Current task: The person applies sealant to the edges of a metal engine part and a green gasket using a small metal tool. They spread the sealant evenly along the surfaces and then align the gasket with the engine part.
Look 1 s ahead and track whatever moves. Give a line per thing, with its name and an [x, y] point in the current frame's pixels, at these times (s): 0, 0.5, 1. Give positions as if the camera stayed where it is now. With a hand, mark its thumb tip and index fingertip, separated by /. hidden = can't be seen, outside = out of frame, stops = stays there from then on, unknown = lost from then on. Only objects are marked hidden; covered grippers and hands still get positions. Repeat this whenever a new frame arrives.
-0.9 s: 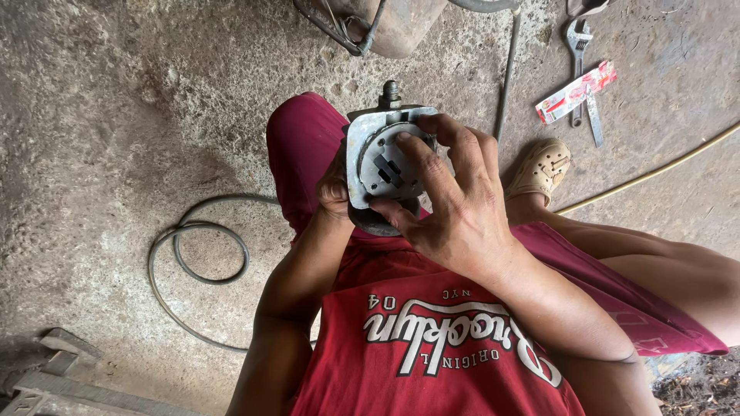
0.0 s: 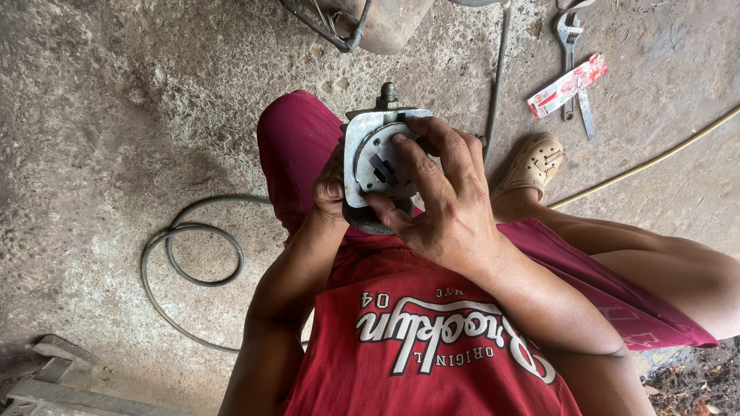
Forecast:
grey metal engine part: [385, 163] [391, 168] [399, 169]
right hand: [376, 198]/[401, 137] [380, 203]/[406, 142] [414, 195]/[415, 161]

